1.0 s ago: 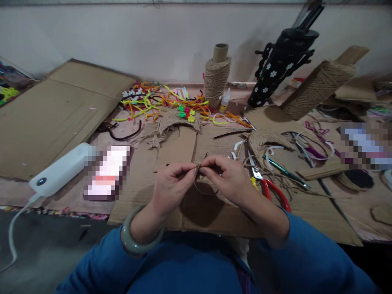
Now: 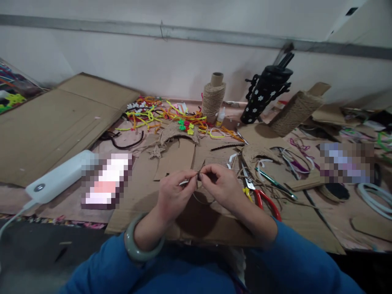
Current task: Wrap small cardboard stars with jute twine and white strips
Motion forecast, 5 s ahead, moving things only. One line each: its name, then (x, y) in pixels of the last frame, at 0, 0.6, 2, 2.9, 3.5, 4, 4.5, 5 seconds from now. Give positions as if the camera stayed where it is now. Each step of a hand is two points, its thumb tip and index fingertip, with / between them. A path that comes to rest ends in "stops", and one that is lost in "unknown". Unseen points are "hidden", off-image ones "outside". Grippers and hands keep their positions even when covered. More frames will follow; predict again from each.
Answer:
small cardboard star with white strip: (199, 175) (191, 174) (195, 201) (205, 199) (201, 202) (194, 203) (184, 207) (183, 208)
left hand: (195, 178)/(201, 178) (186, 177)/(189, 172) (187, 193)/(184, 194) (200, 207)/(202, 208) (195, 206)/(196, 199) (188, 203)/(188, 196) (178, 206)/(179, 197) (180, 207)/(182, 200)
right hand: (203, 176)/(200, 180) (194, 178)/(191, 183) (206, 199)/(205, 190) (206, 203)/(208, 201) (207, 205)/(214, 197) (199, 204)/(206, 197) (189, 205)/(195, 199) (185, 208)/(180, 208)

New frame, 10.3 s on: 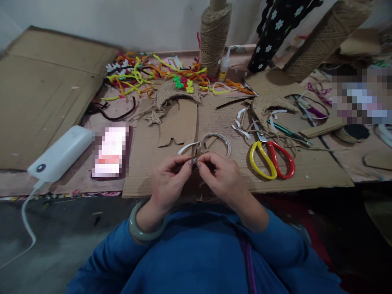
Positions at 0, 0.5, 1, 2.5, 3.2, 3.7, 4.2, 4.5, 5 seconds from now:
small cardboard star with white strip: (195, 165) (195, 165) (195, 165) (206, 167) (203, 182) (205, 181) (206, 179) (206, 176) (205, 171)
left hand: (191, 162)/(193, 159) (189, 161)/(193, 158) (190, 162)/(190, 157) (199, 173)/(201, 173) (197, 167)/(197, 174) (202, 173)/(201, 187) (204, 178)/(204, 182) (205, 177)/(207, 178) (200, 178)/(202, 159)
right hand: (200, 163)/(197, 167) (200, 162)/(197, 165) (200, 162)/(198, 166) (213, 162)/(208, 160) (209, 180)/(200, 172) (210, 180)/(206, 163) (205, 181)/(204, 169) (207, 177)/(204, 166) (208, 163)/(204, 155)

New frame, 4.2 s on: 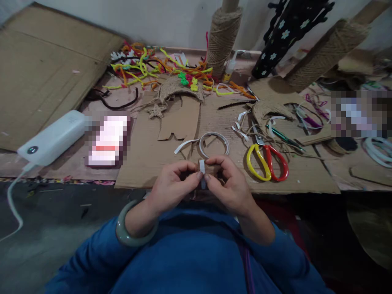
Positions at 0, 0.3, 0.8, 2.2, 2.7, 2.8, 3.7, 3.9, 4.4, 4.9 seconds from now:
small cardboard star with white strip: (204, 174) (204, 171) (203, 166) (197, 160) stops
left hand: (202, 173)/(202, 177) (203, 172)/(204, 173) (198, 171)/(202, 153) (191, 169)/(195, 161) (194, 170)/(198, 161) (193, 169)/(198, 161) (194, 169)/(197, 161) stops
right hand: (203, 176)/(202, 164) (205, 172)/(203, 162) (207, 159)/(204, 150) (201, 164)/(202, 166) (203, 162)/(203, 165) (203, 161)/(202, 164) (204, 161)/(202, 164) (203, 160)/(202, 164) stops

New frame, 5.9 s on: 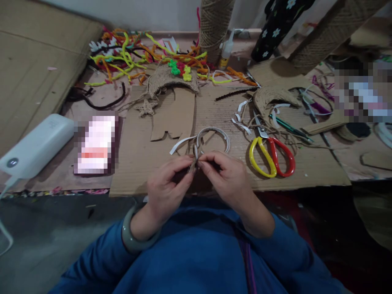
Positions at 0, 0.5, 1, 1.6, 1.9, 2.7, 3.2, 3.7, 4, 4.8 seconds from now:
right hand: (201, 162)/(195, 165) (203, 162)/(198, 165) (204, 162)/(200, 166) (204, 163)/(199, 166) (204, 160)/(201, 164) (202, 165)/(201, 162) (205, 164)/(206, 158) (204, 161)/(208, 157) (202, 166)/(207, 162) (200, 165)/(205, 163)

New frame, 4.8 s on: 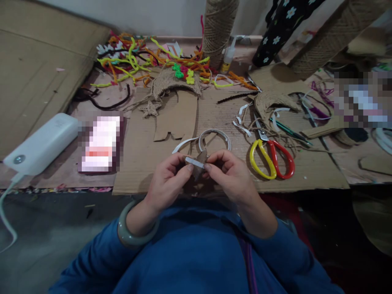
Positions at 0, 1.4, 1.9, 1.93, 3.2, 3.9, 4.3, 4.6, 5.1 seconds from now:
left hand: (193, 165)/(195, 165) (191, 163)/(196, 167) (192, 164)/(199, 169) (192, 164)/(200, 169) (196, 167)/(199, 179) (197, 167)/(200, 178) (196, 168)/(197, 183) stops
right hand: (203, 165)/(207, 163) (205, 164)/(209, 161) (206, 162)/(201, 162) (204, 162)/(199, 161) stops

